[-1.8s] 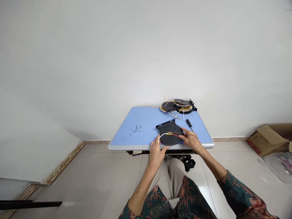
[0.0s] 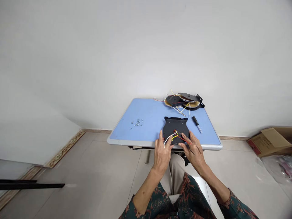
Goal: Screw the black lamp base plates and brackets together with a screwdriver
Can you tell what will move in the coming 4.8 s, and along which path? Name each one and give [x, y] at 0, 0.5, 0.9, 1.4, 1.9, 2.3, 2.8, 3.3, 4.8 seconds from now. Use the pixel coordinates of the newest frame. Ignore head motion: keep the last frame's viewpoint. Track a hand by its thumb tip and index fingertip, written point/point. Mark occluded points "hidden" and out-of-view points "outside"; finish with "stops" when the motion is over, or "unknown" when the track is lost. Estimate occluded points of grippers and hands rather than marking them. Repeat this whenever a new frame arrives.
right hand: [182, 144]/[181, 134] [181, 144]/[182, 134] [181, 144]/[181, 134] [180, 144]/[181, 134] [180, 144]/[182, 135] [180, 145]/[182, 135] [180, 145]/[182, 135] [181, 145]/[181, 135] [148, 114]/[145, 107]

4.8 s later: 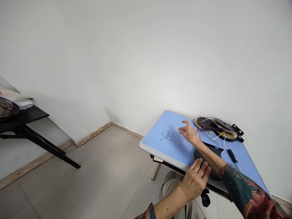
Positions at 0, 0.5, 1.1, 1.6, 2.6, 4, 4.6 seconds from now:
small silver screw: hidden [171, 133] [203, 162] [213, 176] [210, 177] hidden hidden
right hand: [181, 130]/[179, 123] [174, 134]/[171, 134] [201, 163]/[201, 163] [215, 174]/[213, 176] [212, 175]/[209, 176] [213, 177]/[213, 183] [212, 175]/[211, 180]

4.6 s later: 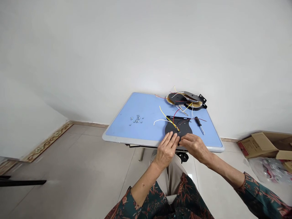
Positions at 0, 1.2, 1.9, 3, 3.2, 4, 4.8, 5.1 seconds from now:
black-handled screwdriver: [199, 124] [199, 124] [199, 124] [199, 124] [199, 124] [196, 130] [192, 134] [191, 135]
right hand: [181, 142]/[181, 146] [184, 142]/[179, 144] [181, 144]/[179, 146] [182, 142]/[180, 146] [180, 143]/[181, 147] [196, 124]/[197, 126] [192, 135]/[193, 131] [190, 137]/[192, 132]

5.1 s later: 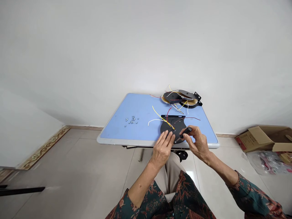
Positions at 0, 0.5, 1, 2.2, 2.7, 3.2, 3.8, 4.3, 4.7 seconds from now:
left hand: [170, 143]/[176, 135] [170, 143]/[176, 134] [169, 142]/[177, 133] [177, 139]/[178, 141] [175, 139]/[177, 142] [174, 139]/[178, 141] [174, 140]/[176, 142] [174, 139]/[181, 139] [172, 140]/[180, 139]
right hand: [184, 134]/[185, 130] [181, 134]/[180, 133] [180, 135]/[180, 134] [176, 130]/[183, 132] [180, 129]/[180, 130] [175, 128]/[179, 130] [178, 131]/[176, 130] [178, 130]/[178, 133] [180, 130]/[177, 131]

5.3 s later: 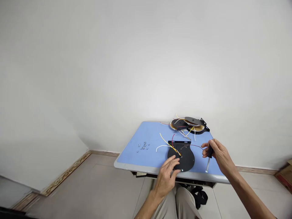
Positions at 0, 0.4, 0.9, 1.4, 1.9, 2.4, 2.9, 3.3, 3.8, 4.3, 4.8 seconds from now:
black-handled screwdriver: [209, 155] [199, 144] [197, 154] [197, 158] [197, 157] [196, 158] [195, 158] [196, 157] [204, 151] [173, 148] [171, 149]
left hand: [177, 169]/[180, 163] [178, 172]/[172, 153] [166, 167]/[168, 152] [179, 170]/[181, 156] [179, 168]/[183, 157] [178, 168]/[183, 156] [178, 168]/[184, 156] [177, 171]/[176, 158] [169, 167]/[167, 155] [171, 166]/[169, 157] [168, 163]/[170, 158]
right hand: [207, 140]/[205, 148] [193, 145]/[192, 142] [194, 155]/[194, 157] [193, 159]/[191, 158] [192, 157]/[191, 158] [195, 160]/[195, 162] [196, 161]/[196, 162] [193, 156]/[190, 155] [205, 151]/[200, 150] [175, 147]/[172, 147] [172, 147]/[169, 148]

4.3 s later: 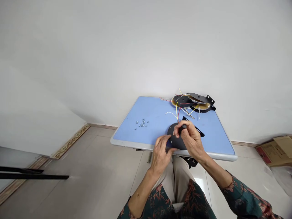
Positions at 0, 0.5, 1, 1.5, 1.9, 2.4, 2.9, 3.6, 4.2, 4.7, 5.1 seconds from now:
black-handled screwdriver: [181, 130] [176, 130] [172, 130] [172, 130] [173, 132] [172, 131] [174, 131] [174, 132] [213, 122] [201, 131] [201, 131]
left hand: [174, 145]/[172, 136] [170, 142]/[172, 138] [171, 138]/[173, 140] [170, 139]/[173, 138] [168, 140]/[173, 138] [168, 140]/[173, 139] [168, 139]/[173, 138] [168, 139]/[172, 139] [178, 149]/[177, 138] [184, 149]/[186, 140] [183, 149]/[186, 140]
right hand: [184, 129]/[178, 129] [178, 128]/[174, 129] [171, 128]/[168, 129] [171, 128]/[168, 127] [175, 131]/[168, 134] [169, 129]/[163, 126] [176, 132]/[168, 131] [171, 132]/[168, 128] [208, 121]/[204, 121] [197, 132]/[195, 133] [196, 132]/[195, 132]

